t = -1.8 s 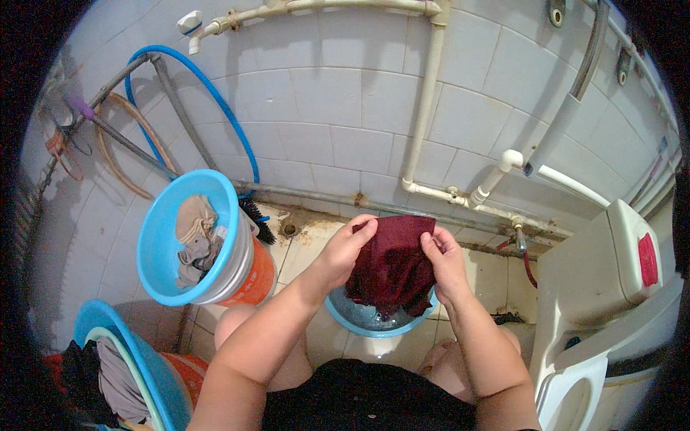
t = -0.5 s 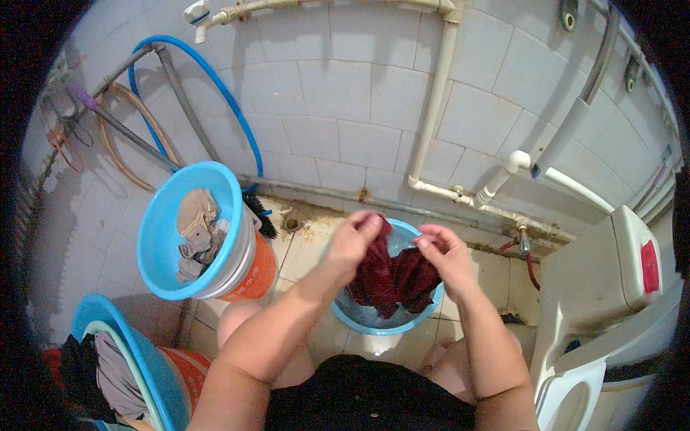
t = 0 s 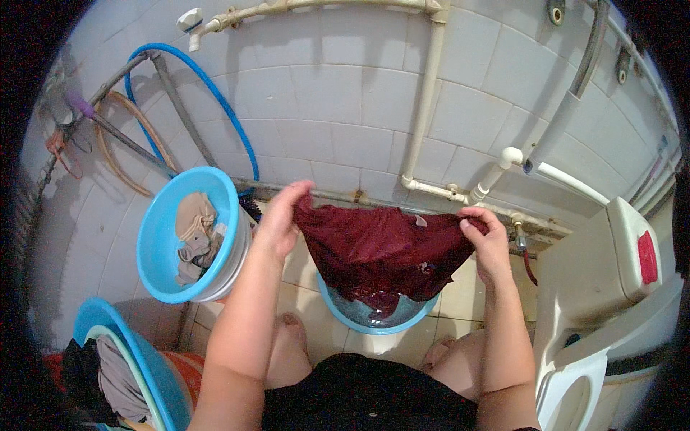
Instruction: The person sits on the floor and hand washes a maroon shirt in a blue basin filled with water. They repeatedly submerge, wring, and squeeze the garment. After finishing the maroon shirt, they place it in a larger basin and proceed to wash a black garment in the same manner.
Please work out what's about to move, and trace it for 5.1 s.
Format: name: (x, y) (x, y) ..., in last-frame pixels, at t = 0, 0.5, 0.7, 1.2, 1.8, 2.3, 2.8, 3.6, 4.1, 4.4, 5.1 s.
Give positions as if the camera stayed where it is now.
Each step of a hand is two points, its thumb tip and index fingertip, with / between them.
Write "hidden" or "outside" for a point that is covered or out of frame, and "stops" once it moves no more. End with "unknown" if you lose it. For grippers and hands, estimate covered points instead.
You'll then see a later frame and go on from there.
maroon garment: (383, 253) (397, 280) (405, 279) (395, 264) (392, 275) (360, 243) (345, 238) (385, 279) (366, 249) (377, 253) (375, 258)
left hand: (302, 182)/(308, 185) (392, 275)/(414, 248) (390, 261)/(397, 253) (371, 214)/(377, 210) (404, 244)/(402, 231) (310, 176)/(320, 175) (279, 167)/(293, 168) (400, 252)/(399, 245) (341, 206)/(346, 196) (352, 205)/(359, 203) (344, 208)/(346, 196)
right hand: (462, 223)/(461, 211) (437, 270)/(436, 258) (461, 256)/(465, 242) (452, 227)/(451, 225) (405, 269)/(408, 246) (405, 251)/(411, 240) (409, 253)/(408, 257) (409, 244)/(415, 223) (417, 239)/(414, 239) (436, 231)/(438, 216) (428, 242)/(433, 222)

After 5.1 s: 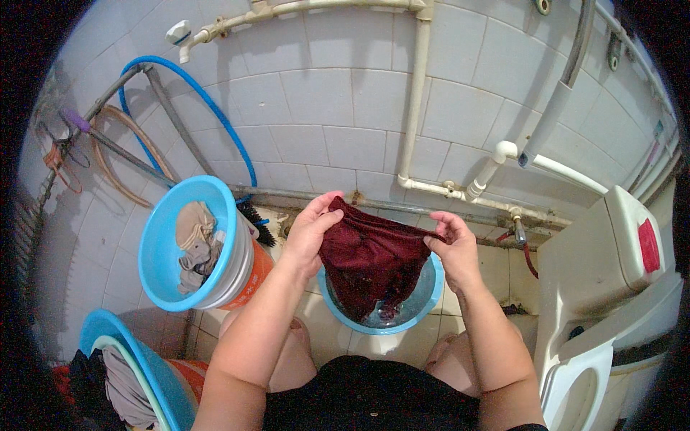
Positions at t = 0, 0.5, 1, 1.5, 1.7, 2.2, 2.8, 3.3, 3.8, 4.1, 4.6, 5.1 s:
maroon garment: (373, 259) (377, 253) (383, 260) (384, 268) (374, 285) (389, 267) (381, 263) (377, 272) (382, 279) (381, 282) (384, 270) (372, 262)
left hand: (340, 210)/(341, 198) (338, 207)/(341, 203) (361, 224)/(365, 212) (377, 228)/(388, 228) (376, 228)/(385, 235) (364, 216)/(389, 223) (351, 216)/(359, 215) (379, 238)/(381, 227) (393, 250)/(393, 249) (390, 246)/(389, 244) (370, 228)/(369, 217) (322, 200)/(324, 196)
right hand: (426, 241)/(430, 220) (432, 221)/(421, 213) (429, 224)/(420, 218) (412, 233)/(412, 228) (380, 261)/(384, 250) (408, 228)/(416, 222) (424, 225)/(419, 220) (404, 239)/(400, 225) (403, 242)/(400, 237) (396, 245)/(394, 233) (444, 216)/(438, 211) (440, 212)/(429, 219)

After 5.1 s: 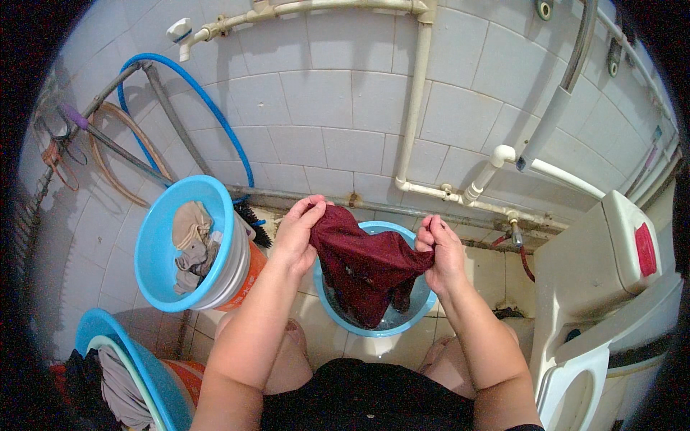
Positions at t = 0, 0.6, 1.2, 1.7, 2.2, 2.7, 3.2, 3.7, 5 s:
maroon garment: (369, 264) (376, 275) (374, 264) (368, 257) (370, 262) (371, 268) (375, 278) (377, 276) (394, 281)
left hand: (320, 201)/(321, 197) (389, 246)/(382, 226) (355, 223)/(355, 215) (333, 209)/(336, 206) (346, 218)/(347, 211) (360, 229)/(363, 220) (377, 237)/(377, 235) (367, 229)/(372, 225) (381, 274)/(389, 259)
right hand: (437, 215)/(426, 222) (406, 237)/(397, 218) (405, 241)/(408, 234) (408, 241)/(410, 237) (408, 234)/(414, 231) (396, 247)/(394, 225) (391, 247)/(391, 226) (420, 228)/(412, 221) (418, 241)/(417, 234)

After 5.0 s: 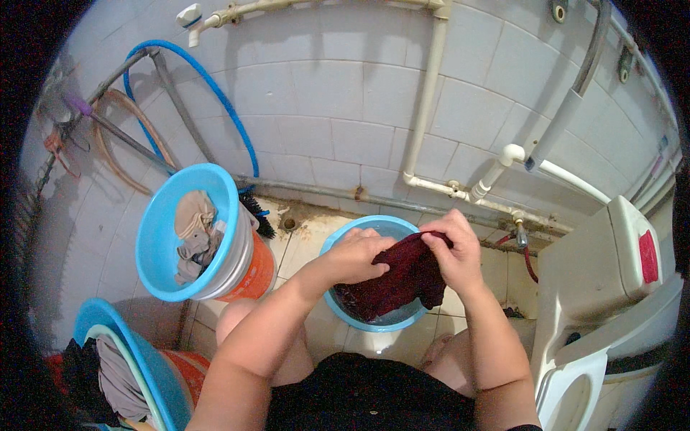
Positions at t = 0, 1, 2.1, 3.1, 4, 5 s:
maroon garment: (399, 276) (400, 262) (373, 262) (361, 260) (362, 251) (369, 244)
left hand: (386, 269)/(394, 254) (366, 243)/(367, 231) (333, 220)/(356, 210) (340, 202)/(350, 192) (322, 189)/(329, 184) (307, 179)/(311, 176)
right hand: (426, 237)/(425, 230) (487, 217)/(489, 212) (415, 240)/(423, 234) (410, 279)/(392, 248) (418, 259)/(413, 243) (435, 241)/(438, 212)

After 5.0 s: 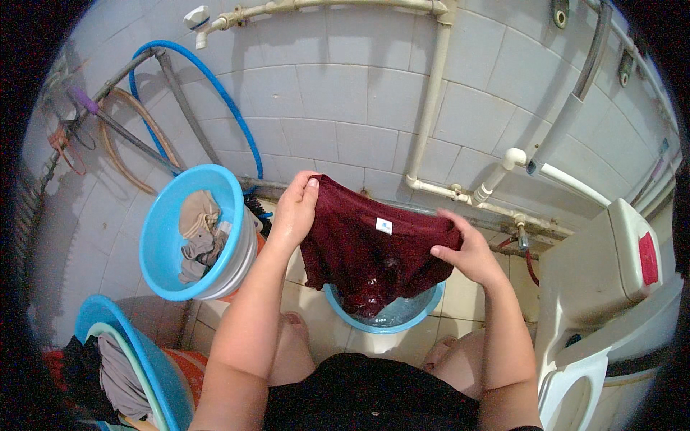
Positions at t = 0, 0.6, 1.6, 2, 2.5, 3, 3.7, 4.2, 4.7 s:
maroon garment: (374, 246) (379, 247) (385, 260) (389, 260) (389, 258) (387, 253) (399, 241) (397, 267) (384, 281)
left hand: (314, 181)/(318, 178) (320, 191)/(326, 187) (352, 233)/(357, 221) (355, 237)/(357, 234) (354, 217)/(355, 215) (366, 211)/(364, 198) (394, 186)/(395, 171) (394, 234)/(400, 223) (371, 302)/(376, 295)
right hand: (439, 243)/(442, 215) (442, 231)/(445, 200) (442, 238)/(438, 220) (448, 235)/(450, 208) (450, 227)/(448, 219) (440, 224)/(440, 216) (446, 224)/(444, 212) (469, 225)/(465, 219) (463, 236)/(458, 232)

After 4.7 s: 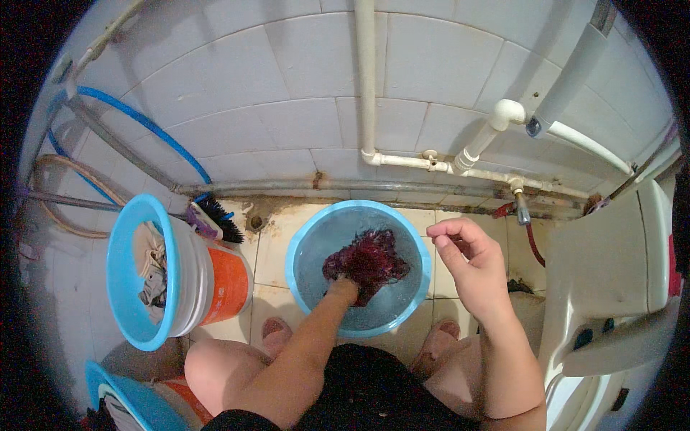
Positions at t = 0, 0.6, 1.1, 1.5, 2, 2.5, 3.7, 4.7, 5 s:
maroon garment: (364, 265) (344, 273) (344, 270) (360, 263) (349, 261) (360, 285) (369, 214) (329, 236) (317, 253)
left hand: (354, 291)/(359, 282) (299, 225)/(296, 189) (280, 162)/(262, 125) (354, 260)/(367, 243) (353, 295)/(358, 288) (316, 229)/(337, 195) (321, 247)/(312, 228) (274, 218)/(291, 206) (279, 215)/(312, 205)
right hand: (440, 241)/(431, 234) (441, 237)/(432, 230) (464, 242)/(456, 234) (458, 251)/(449, 244) (450, 256)/(442, 249) (404, 283)/(417, 224) (429, 222)/(414, 180) (405, 225)/(394, 199) (311, 290)/(342, 233)

